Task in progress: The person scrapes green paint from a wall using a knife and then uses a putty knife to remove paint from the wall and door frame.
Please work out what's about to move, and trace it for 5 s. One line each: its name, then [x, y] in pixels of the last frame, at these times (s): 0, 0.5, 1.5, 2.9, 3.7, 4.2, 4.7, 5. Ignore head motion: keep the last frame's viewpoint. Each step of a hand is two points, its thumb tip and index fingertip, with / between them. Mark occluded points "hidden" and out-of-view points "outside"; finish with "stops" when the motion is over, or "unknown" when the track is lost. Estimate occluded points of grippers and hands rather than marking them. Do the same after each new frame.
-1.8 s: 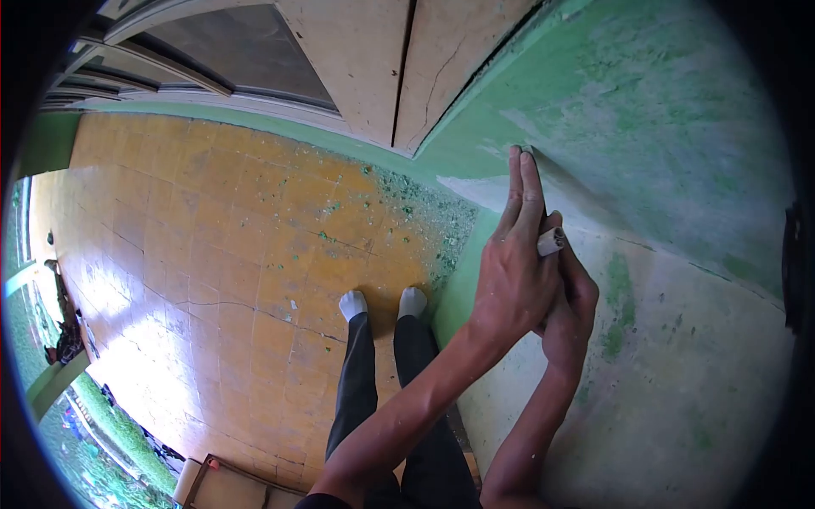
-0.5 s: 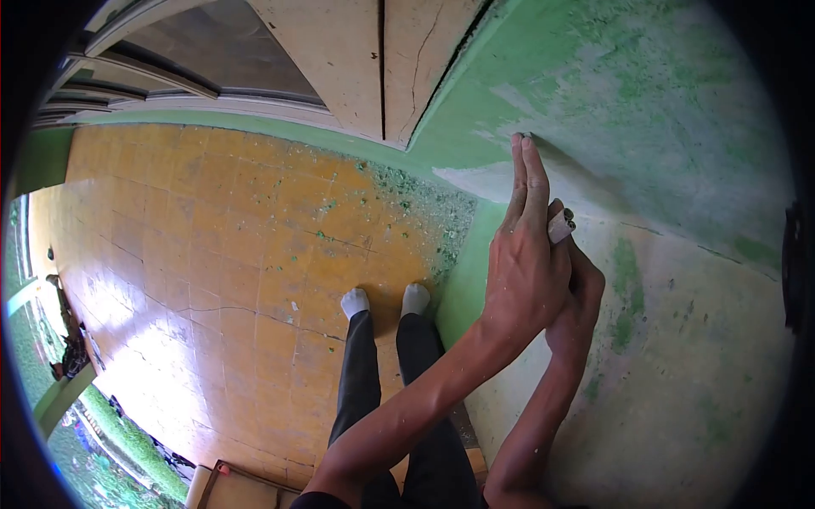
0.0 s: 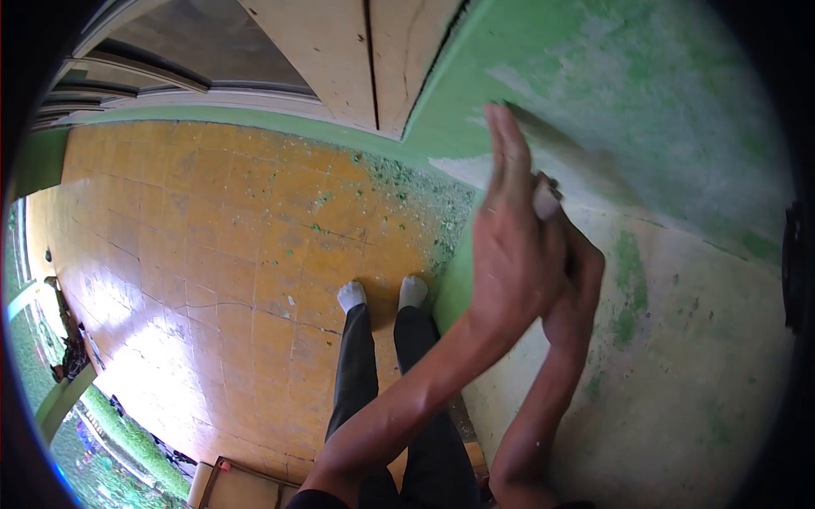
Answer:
putty knife with black handle: [552, 207] [556, 207] [534, 194] [527, 191] [501, 167] [514, 177] [546, 194] [546, 189]
rolled piece of sandpaper: [546, 199] [571, 221] [548, 203] [541, 197] [515, 172] [526, 187] [560, 205] [561, 202]
left hand: [541, 189]/[494, 127] [563, 207]/[530, 124] [543, 194]/[504, 124] [528, 183]/[490, 111] [504, 172]/[462, 108] [523, 181]/[485, 109] [549, 202]/[517, 120] [549, 194]/[509, 113]
right hand: [543, 235]/[544, 198] [561, 245]/[557, 211] [535, 236]/[545, 194] [526, 229]/[536, 184] [506, 220]/[513, 177] [519, 232]/[528, 186] [547, 237]/[556, 196] [547, 239]/[548, 194]

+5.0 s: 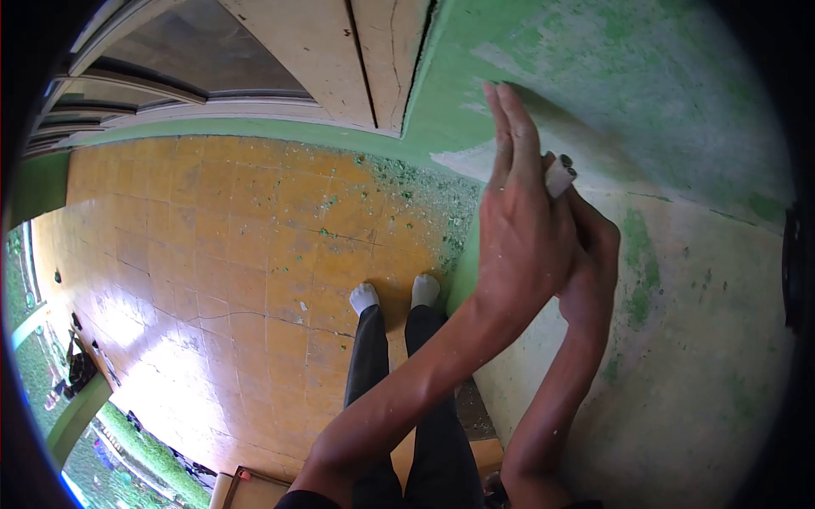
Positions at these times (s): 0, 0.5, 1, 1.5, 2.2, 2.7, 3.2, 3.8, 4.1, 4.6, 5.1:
putty knife with black handle: [544, 165] [534, 164] [537, 166] [511, 152] [509, 156] [519, 164] [530, 169] [496, 155] [523, 169] [514, 160] [484, 152]
rolled piece of sandpaper: [560, 176] [548, 174] [551, 177] [525, 160] [523, 166] [532, 179] [544, 184] [509, 162] [536, 178] [527, 171] [494, 161]
left hand: [548, 170]/[499, 93] [526, 172]/[485, 86] [529, 170]/[488, 88] [514, 154]/[463, 91] [501, 162]/[462, 77] [501, 167]/[464, 88] [527, 171]/[490, 94] [497, 161]/[452, 83] [522, 176]/[488, 100] [514, 168]/[472, 97] [491, 169]/[445, 93]
right hand: [550, 216]/[548, 172] [526, 217]/[532, 180] [540, 211]/[530, 186] [524, 200]/[514, 177] [511, 206]/[510, 172] [518, 206]/[515, 171] [522, 204]/[525, 162] [502, 201]/[505, 163] [521, 219]/[514, 201] [516, 216]/[510, 191] [496, 203]/[493, 161]

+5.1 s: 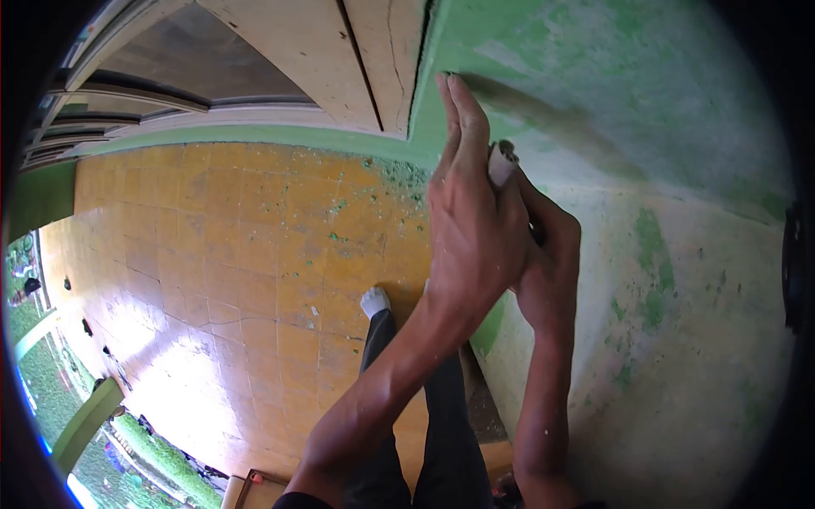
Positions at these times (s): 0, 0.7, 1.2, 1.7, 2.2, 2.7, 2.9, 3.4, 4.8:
putty knife with black handle: [492, 155] [541, 165] [555, 171] [508, 144] [531, 158] [529, 158] [459, 166] [405, 305] [563, 211]
rolled piece of sandpaper: [502, 164] [557, 178] [570, 185] [520, 154] [549, 173] [547, 171] [461, 198] [344, 248] [529, 158]
left hand: [499, 172]/[448, 94] [555, 170]/[504, 89] [561, 170]/[520, 101] [507, 151]/[457, 73] [526, 174]/[472, 78] [518, 155]/[462, 74] [459, 180]/[406, 96] [374, 235]/[382, 259] [543, 147]/[478, 85]
right hand: [505, 208]/[501, 163] [550, 217]/[542, 175] [557, 224]/[550, 187] [524, 206]/[518, 159] [537, 216]/[532, 166] [526, 203]/[521, 154] [476, 227]/[474, 182] [421, 355]/[430, 290] [533, 201]/[546, 160]

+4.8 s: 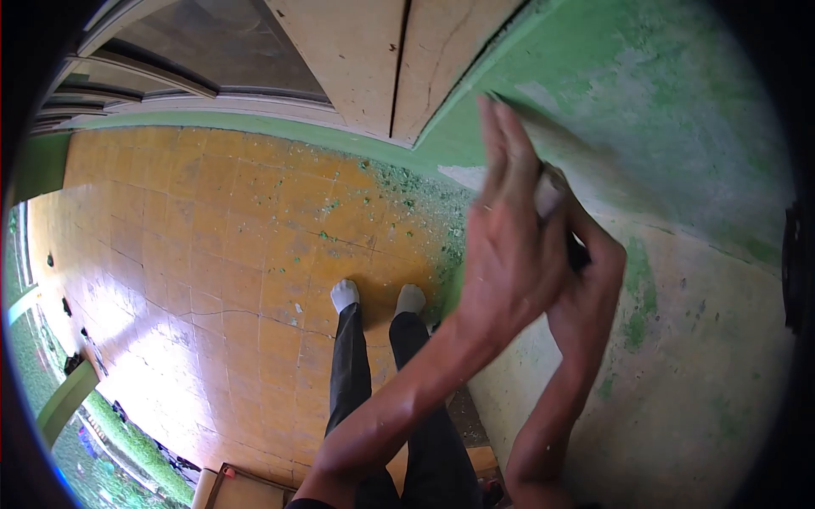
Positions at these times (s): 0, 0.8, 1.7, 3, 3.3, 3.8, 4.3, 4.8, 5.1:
putty knife with black handle: [570, 242] [554, 253] [559, 263] [575, 224] [581, 204] [605, 290] [595, 290] [588, 280] [595, 294]
rolled piece of sandpaper: [549, 192] [531, 188] [542, 196] [571, 227] [585, 221] [601, 229] [588, 221] [575, 204] [591, 219]
left hand: [562, 184]/[511, 118] [548, 184]/[510, 119] [554, 183]/[515, 126] [585, 213]/[553, 136] [595, 207]/[560, 135] [599, 204]/[566, 132] [579, 198]/[540, 132] [575, 205]/[530, 152] [584, 209]/[552, 138]
right hand: [545, 230]/[558, 192] [523, 233]/[535, 192] [528, 239]/[544, 190] [562, 280]/[587, 219] [583, 262]/[596, 213] [576, 253]/[586, 204] [569, 262]/[583, 213] stops

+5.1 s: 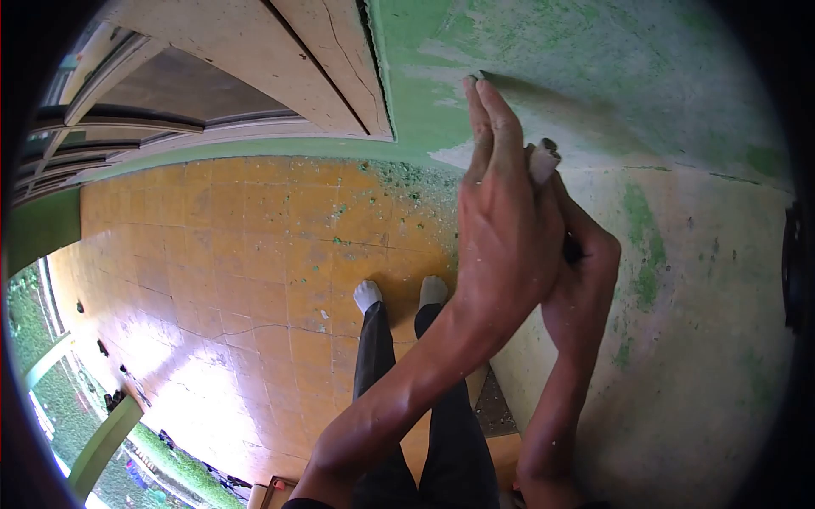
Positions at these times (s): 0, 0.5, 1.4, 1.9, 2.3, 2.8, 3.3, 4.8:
putty knife with black handle: [569, 244] [556, 239] [534, 235] [544, 245] [556, 233] [537, 240] [528, 235] [515, 223]
rolled piece of sandpaper: [542, 162] [528, 160] [505, 150] [522, 158] [527, 156] [518, 161] [502, 162] [489, 159]
left hand: [530, 153]/[476, 89] [517, 153]/[465, 86] [474, 139]/[422, 81] [501, 145]/[452, 88] [496, 137]/[447, 83] [498, 165]/[438, 74] [494, 160]/[436, 77] [472, 148]/[422, 81]
right hand: [531, 217]/[541, 166] [524, 212]/[534, 162] [493, 208]/[509, 151] [507, 211]/[522, 158] [508, 191]/[515, 142] [499, 209]/[509, 168] [497, 205]/[507, 157] [481, 195]/[493, 150]

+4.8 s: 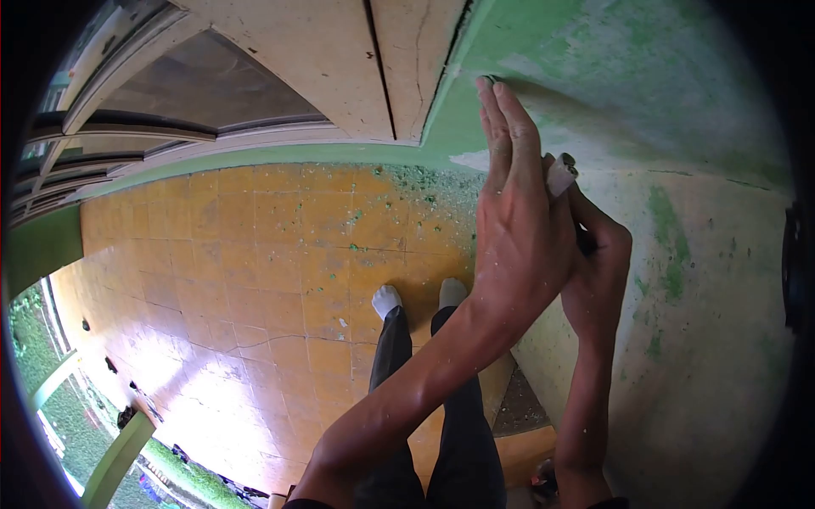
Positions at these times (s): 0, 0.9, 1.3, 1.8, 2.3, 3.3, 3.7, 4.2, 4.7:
putty knife with black handle: [582, 235] [560, 262] [639, 247] [626, 252] [597, 236] [624, 248] [607, 236] [589, 239] [606, 238]
rolled piece of sandpaper: [560, 174] [539, 207] [617, 182] [604, 183] [560, 162] [603, 178] [570, 165] [557, 162] [573, 157]
left hand: [542, 163]/[494, 92] [543, 194]/[486, 123] [609, 170]/[559, 96] [594, 161]/[545, 92] [560, 155]/[502, 103] [586, 166]/[546, 79] [559, 148]/[499, 89] [556, 162]/[498, 83] [577, 161]/[516, 82]
right hand: [549, 208]/[555, 164] [541, 272]/[544, 213] [609, 217]/[609, 165] [596, 223]/[600, 172] [564, 218]/[565, 167] [589, 218]/[590, 164] [573, 211]/[571, 161] [553, 221]/[553, 172] [577, 218]/[577, 160]

